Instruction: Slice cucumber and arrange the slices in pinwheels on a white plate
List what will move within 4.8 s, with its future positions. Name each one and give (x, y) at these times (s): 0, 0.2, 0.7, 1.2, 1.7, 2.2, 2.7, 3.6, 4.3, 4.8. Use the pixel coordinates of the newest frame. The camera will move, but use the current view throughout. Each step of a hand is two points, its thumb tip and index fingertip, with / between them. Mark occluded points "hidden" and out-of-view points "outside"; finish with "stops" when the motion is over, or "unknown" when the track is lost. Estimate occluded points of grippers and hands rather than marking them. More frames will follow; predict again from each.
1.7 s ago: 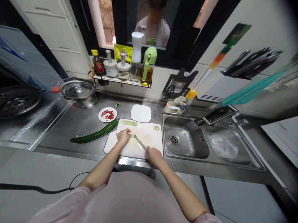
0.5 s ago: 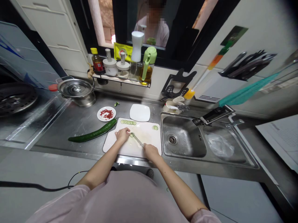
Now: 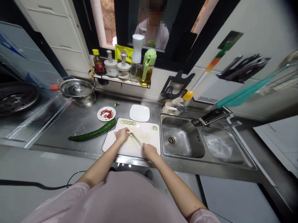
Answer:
kitchen knife: (139, 142) (139, 141) (140, 144) (148, 144) (149, 145) (147, 144) (148, 144) (151, 146) (146, 144) (139, 146)
cucumber slice: (131, 134) (132, 135) (131, 134) (132, 133) (129, 131) (120, 126) stops
cucumber slice: (134, 123) (134, 123) (134, 123) (134, 123) (134, 123) (134, 123) (134, 123) (134, 123) (131, 136) (130, 137)
left hand: (129, 133)/(129, 132) (129, 133)/(129, 132) (128, 133)/(129, 131) (130, 134)/(130, 132) (127, 131)/(127, 130) (118, 125)/(118, 126) (120, 126)/(121, 126) (133, 124)/(134, 122) (130, 135)/(130, 134) (127, 134)/(126, 133)
right hand: (145, 148)/(143, 148) (144, 148)/(143, 148) (146, 151)/(146, 152) (151, 149)/(150, 150) (152, 151)/(150, 153) (150, 150)/(149, 152) (151, 150)/(150, 152) (154, 151)/(153, 152) (149, 150)/(149, 151) (143, 152)/(144, 153)

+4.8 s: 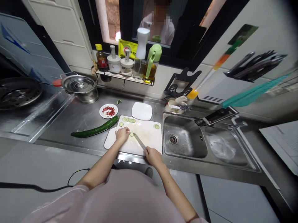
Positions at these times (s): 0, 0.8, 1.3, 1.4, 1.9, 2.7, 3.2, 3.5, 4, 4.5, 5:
kitchen knife: (142, 144) (140, 143) (140, 143) (140, 142) (139, 142) (140, 143) (142, 146) (147, 147) (147, 145) stops
cucumber slice: (132, 134) (132, 135) (132, 134) (132, 134) (132, 134) (132, 134) (133, 134) (133, 134) (122, 126) stops
left hand: (129, 132)/(129, 131) (129, 132)/(129, 131) (129, 132)/(129, 131) (129, 132)/(129, 131) (129, 132)/(129, 131) (129, 132)/(129, 131) (131, 133)/(130, 132) (131, 133)/(131, 133) (119, 125)/(120, 124) stops
right hand: (146, 150)/(146, 151) (145, 150)/(145, 151) (146, 150)/(145, 150) (145, 149)/(144, 150) (144, 148)/(143, 149) (146, 150)/(144, 150) (148, 154)/(147, 154) (152, 154)/(151, 156) (152, 152)/(152, 154) stops

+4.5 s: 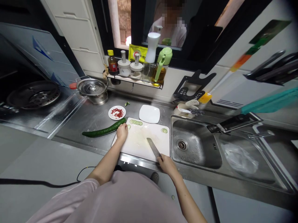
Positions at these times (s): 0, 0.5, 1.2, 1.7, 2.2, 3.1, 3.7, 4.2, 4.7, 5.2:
kitchen knife: (154, 149) (153, 149) (157, 149) (157, 150) (153, 145) (149, 145) stops
cucumber slice: (141, 123) (141, 123) (141, 123) (141, 125) (141, 135) stops
left hand: (126, 127)/(127, 127) (126, 127)/(127, 127) (140, 124)/(140, 122) (140, 124)/(141, 124) (139, 133)/(140, 133) stops
right hand: (159, 157)/(158, 159) (158, 157)/(158, 159) (161, 157)/(161, 160) (161, 158)/(161, 161) (158, 154)/(158, 156) (155, 153)/(153, 153) (155, 153)/(153, 153) (154, 151)/(151, 150) (153, 151)/(151, 149) (155, 153)/(153, 153)

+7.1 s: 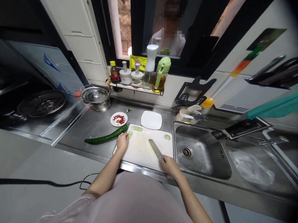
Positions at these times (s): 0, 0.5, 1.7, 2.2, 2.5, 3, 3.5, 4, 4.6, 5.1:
kitchen knife: (156, 150) (158, 151) (161, 151) (160, 152) (159, 152) (156, 154) (156, 155) (151, 157) stops
cucumber slice: (141, 129) (141, 129) (141, 130) (142, 133) (145, 142) (143, 144) (142, 145) stops
left hand: (127, 136)/(128, 135) (131, 135)/(132, 132) (141, 129)/(141, 128) (142, 131)/(143, 132) (145, 142)/(144, 141) (139, 141)/(141, 142) (141, 143)/(141, 143) stops
right hand: (161, 159)/(161, 161) (163, 159)/(163, 162) (165, 159)/(164, 162) (165, 161)/(164, 163) (163, 161)/(163, 164) (161, 163)/(160, 165) (162, 164)/(161, 166) (156, 165)/(155, 168) (156, 165)/(155, 165) (156, 164)/(154, 165)

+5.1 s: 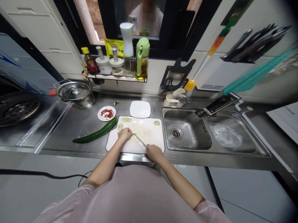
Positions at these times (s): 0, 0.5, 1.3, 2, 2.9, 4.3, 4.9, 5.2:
kitchen knife: (142, 142) (141, 141) (144, 145) (151, 143) (148, 142) (151, 142) (146, 143) (146, 142)
cucumber slice: (134, 135) (133, 135) (135, 135) (131, 134) (119, 131) stops
cucumber slice: (129, 120) (129, 120) (129, 120) (129, 120) (129, 120) (134, 125) (137, 133) (137, 133)
left hand: (132, 134)/(131, 133) (132, 133)/(131, 133) (132, 133)/(131, 134) (129, 134)/(129, 133) (117, 130)/(118, 130) (133, 125)/(133, 123) (133, 132)/(135, 130) (133, 132)/(135, 130)
right hand: (149, 149)/(148, 150) (149, 149)/(147, 150) (152, 154)/(151, 154) (156, 150)/(155, 152) (153, 148)/(154, 151) (156, 149)/(156, 151) (152, 149)/(152, 151) (152, 150)/(151, 151)

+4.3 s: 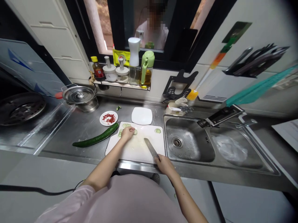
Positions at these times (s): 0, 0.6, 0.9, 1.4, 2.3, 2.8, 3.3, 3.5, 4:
kitchen knife: (152, 150) (147, 151) (146, 150) (145, 150) (144, 149) (143, 149) (144, 149) (145, 151) (149, 152)
cucumber slice: (135, 132) (137, 140) stops
left hand: (133, 131)/(134, 130) (134, 138)/(135, 137) (134, 139)/(135, 137) (134, 138)/(136, 137) (134, 139)/(137, 138) (134, 139)/(137, 138) (134, 138)/(137, 138) (136, 140)/(137, 138) (136, 140)/(137, 139)
right hand: (156, 158)/(156, 160) (152, 159)/(152, 160) (152, 159)/(151, 160) (152, 160)/(150, 160) (150, 158)/(148, 158) (150, 159)/(148, 158) (151, 158)/(149, 158) (152, 159)/(150, 159) (155, 160)/(154, 161)

